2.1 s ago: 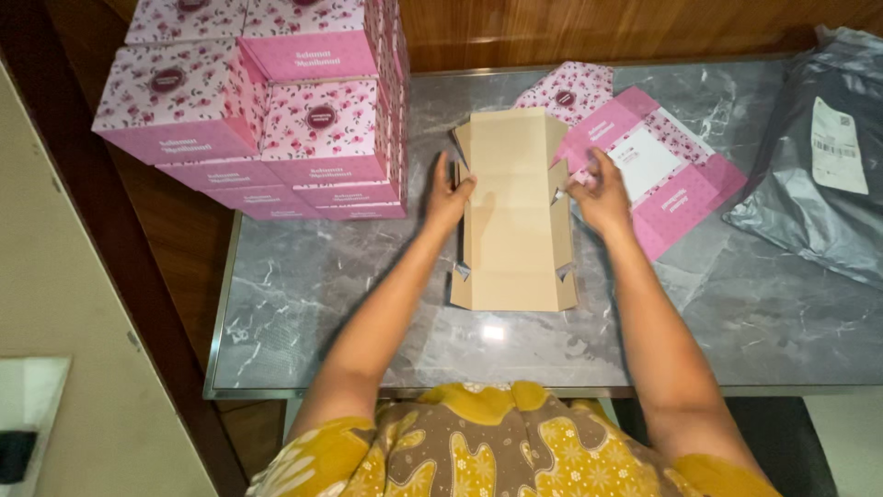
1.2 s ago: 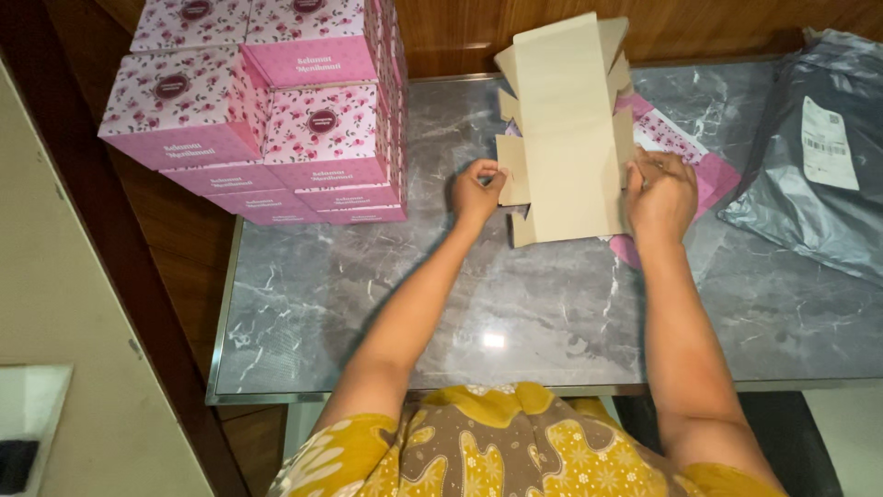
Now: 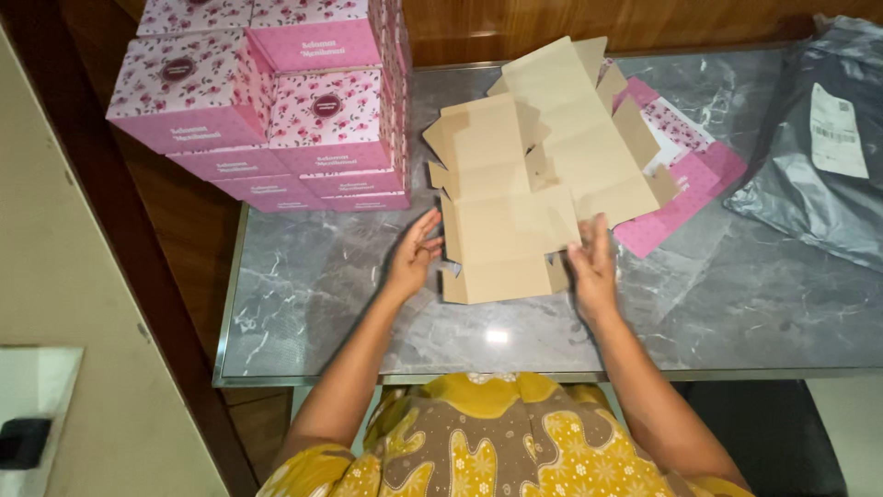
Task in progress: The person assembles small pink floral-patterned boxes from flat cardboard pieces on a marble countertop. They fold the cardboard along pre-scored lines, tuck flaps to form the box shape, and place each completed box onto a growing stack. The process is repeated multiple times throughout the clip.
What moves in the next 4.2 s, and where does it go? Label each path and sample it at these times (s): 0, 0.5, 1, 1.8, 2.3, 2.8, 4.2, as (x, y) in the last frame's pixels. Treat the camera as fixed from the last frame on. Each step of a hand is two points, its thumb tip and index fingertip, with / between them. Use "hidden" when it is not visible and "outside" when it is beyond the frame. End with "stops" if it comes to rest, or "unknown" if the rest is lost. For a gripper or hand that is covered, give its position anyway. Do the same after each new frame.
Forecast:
pink floral cardboard box: (497, 202) (515, 198) (542, 189) (550, 184) (532, 189) (512, 226) (520, 202)
left hand: (431, 242)/(433, 208) (482, 239)/(480, 189) (529, 209)/(520, 200) (547, 203)/(540, 199) (530, 227)/(525, 225) (522, 285)/(521, 283) (547, 215)/(559, 224)
right hand: (573, 245)/(600, 215) (516, 320)/(515, 294) (573, 270)/(577, 268) (587, 233)/(595, 228) (573, 250)/(585, 232) (611, 233)/(623, 204) (574, 262)/(584, 223)

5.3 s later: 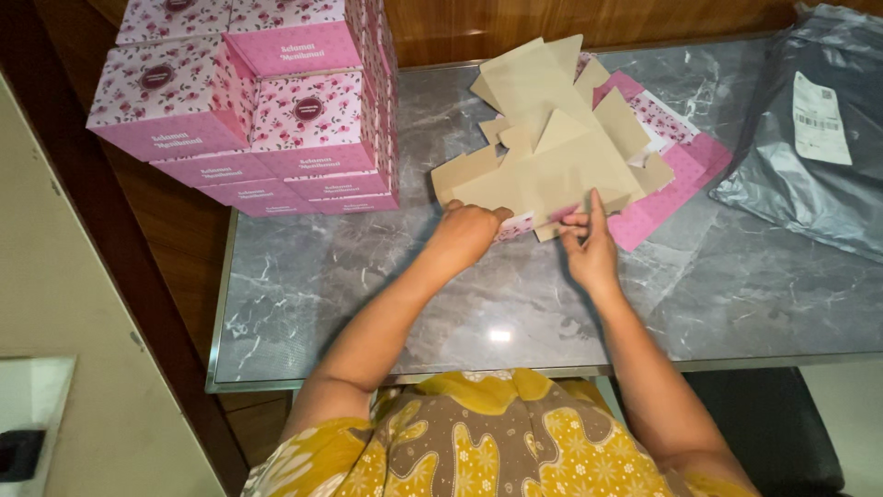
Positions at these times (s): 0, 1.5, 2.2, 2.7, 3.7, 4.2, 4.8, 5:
pink floral cardboard box: (538, 182) (527, 180) (527, 167) (531, 186) (487, 186) (480, 188) (552, 176) (490, 215)
left hand: (491, 229)/(504, 216) (501, 253)/(489, 242) (470, 201)/(483, 181) (433, 181)/(466, 161) (481, 211)/(499, 209) (488, 221)/(508, 213) (502, 296)/(509, 286) (444, 256)/(427, 228)
right hand: (565, 231)/(590, 191) (509, 243)/(507, 238) (506, 231)/(506, 205) (521, 234)/(519, 213) (525, 202)/(529, 199) (519, 204)/(523, 206) (507, 209)/(512, 199) (523, 261)/(517, 253)

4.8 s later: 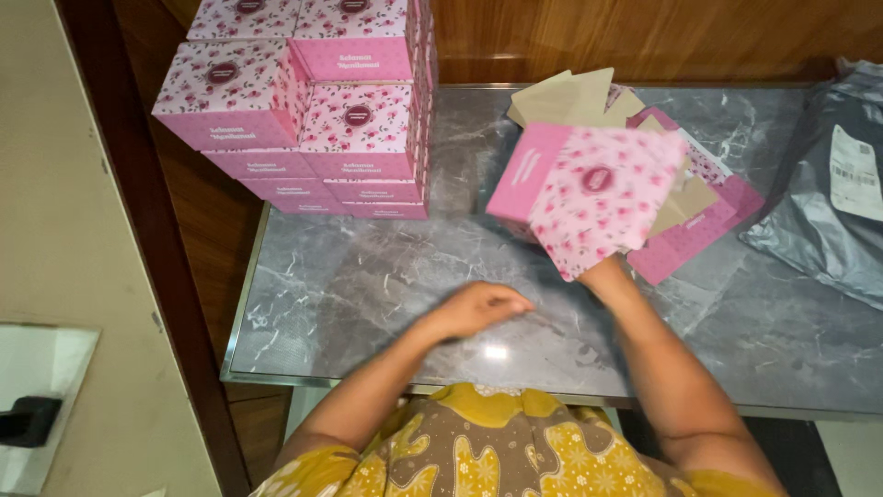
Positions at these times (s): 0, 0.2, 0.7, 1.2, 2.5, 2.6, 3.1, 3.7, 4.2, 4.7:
pink floral cardboard box: (579, 193) (513, 227) (494, 258) (501, 256) (516, 249) (515, 247) (477, 243) (485, 237) stops
left hand: (517, 308)/(525, 299) (464, 264)/(449, 234) (460, 266)/(430, 217) (459, 257)/(444, 233) (479, 276)/(454, 217) (478, 281)/(451, 213) (453, 278)/(433, 217) (450, 242)/(440, 199) (455, 244)/(445, 200) (452, 248)/(445, 205)
right hand: (531, 222)/(537, 213) (542, 275)/(537, 267) (582, 239)/(571, 223) (532, 267)/(542, 233) (548, 268)/(569, 235) (547, 271)/(572, 242) (519, 278)/(541, 258) (526, 260)/(532, 227) stops

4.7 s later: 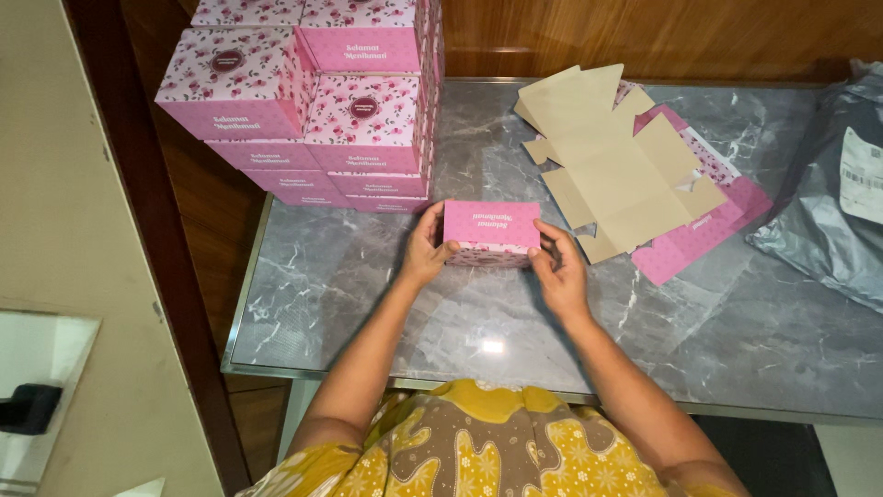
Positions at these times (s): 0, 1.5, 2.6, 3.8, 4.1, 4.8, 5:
pink floral cardboard box: (491, 233) (363, 73) (344, 85) stops
pink floral cardboard box: (611, 160) (611, 160) (621, 151) (533, 189) (536, 182) (547, 194) (549, 196)
left hand: (456, 245)/(450, 201) (377, 147)/(335, 88) (516, 222)/(518, 191) (478, 221)/(489, 190) (528, 235)/(516, 202) (505, 213)/(508, 177) (515, 215)/(509, 199)
right hand: (530, 252)/(537, 225) (424, 55)/(422, 49) (573, 218)/(585, 187) (540, 259)/(553, 216) (538, 260)/(529, 225) (516, 302)/(523, 276) (529, 310)/(536, 291)

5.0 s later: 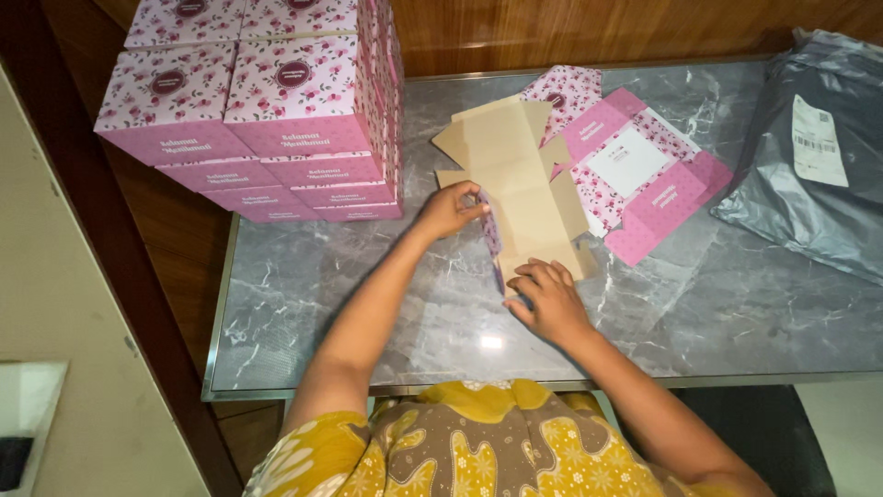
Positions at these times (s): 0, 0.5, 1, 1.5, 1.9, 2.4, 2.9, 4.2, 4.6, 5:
pink floral cardboard box: (516, 191) (522, 194) (521, 194) (519, 196) (514, 207) (493, 213) (505, 220) (523, 176) (553, 184) (546, 203)
left hand: (488, 212)/(481, 197) (512, 206)/(503, 207) (513, 208)/(507, 209) (516, 221)/(517, 221) (497, 239)/(500, 250) (514, 240)/(517, 237) (519, 216)/(527, 217) (559, 234)/(572, 211) (507, 227)/(517, 218) (506, 234)/(510, 196)
right hand: (509, 306)/(514, 286) (555, 264)/(560, 258) (566, 244)/(573, 238) (549, 249)/(554, 240) (593, 230)/(633, 198) (587, 241)/(571, 222) (593, 255)/(586, 237) (546, 261)/(580, 214) (581, 221)/(607, 183) (556, 220)/(570, 213)

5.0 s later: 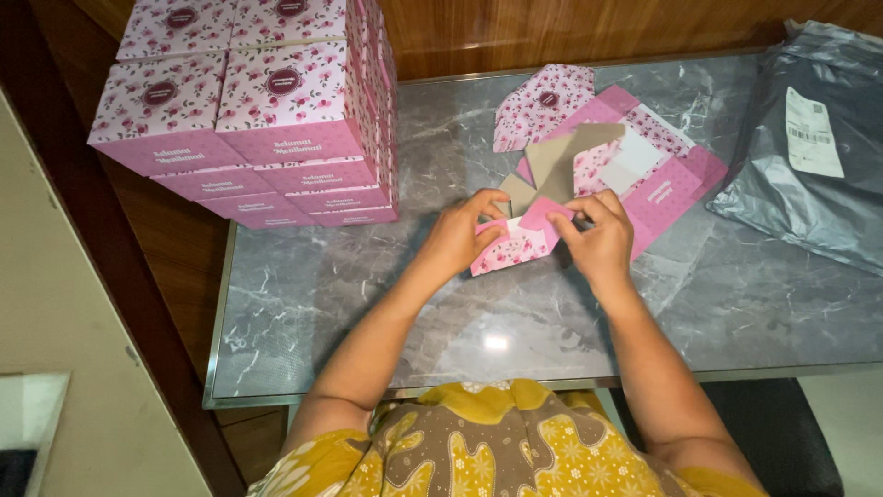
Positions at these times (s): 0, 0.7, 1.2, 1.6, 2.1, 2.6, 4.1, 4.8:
pink floral cardboard box: (541, 200) (522, 204) (529, 166) (538, 199) (532, 207) (504, 196) (541, 180) (498, 243)
left hand: (502, 232)/(505, 194) (516, 247)/(525, 204) (514, 239)/(511, 214) (439, 186)/(473, 162) (463, 197)/(470, 193) (473, 210)/(492, 205) (470, 272)/(477, 267) (458, 260)/(431, 216)
right hand: (552, 217)/(566, 209) (537, 231)/(542, 225) (533, 234)/(537, 223) (527, 246)/(528, 223) (542, 247)/(519, 239) (569, 213)/(550, 211) (522, 234)/(521, 222) (594, 227)/(569, 213)

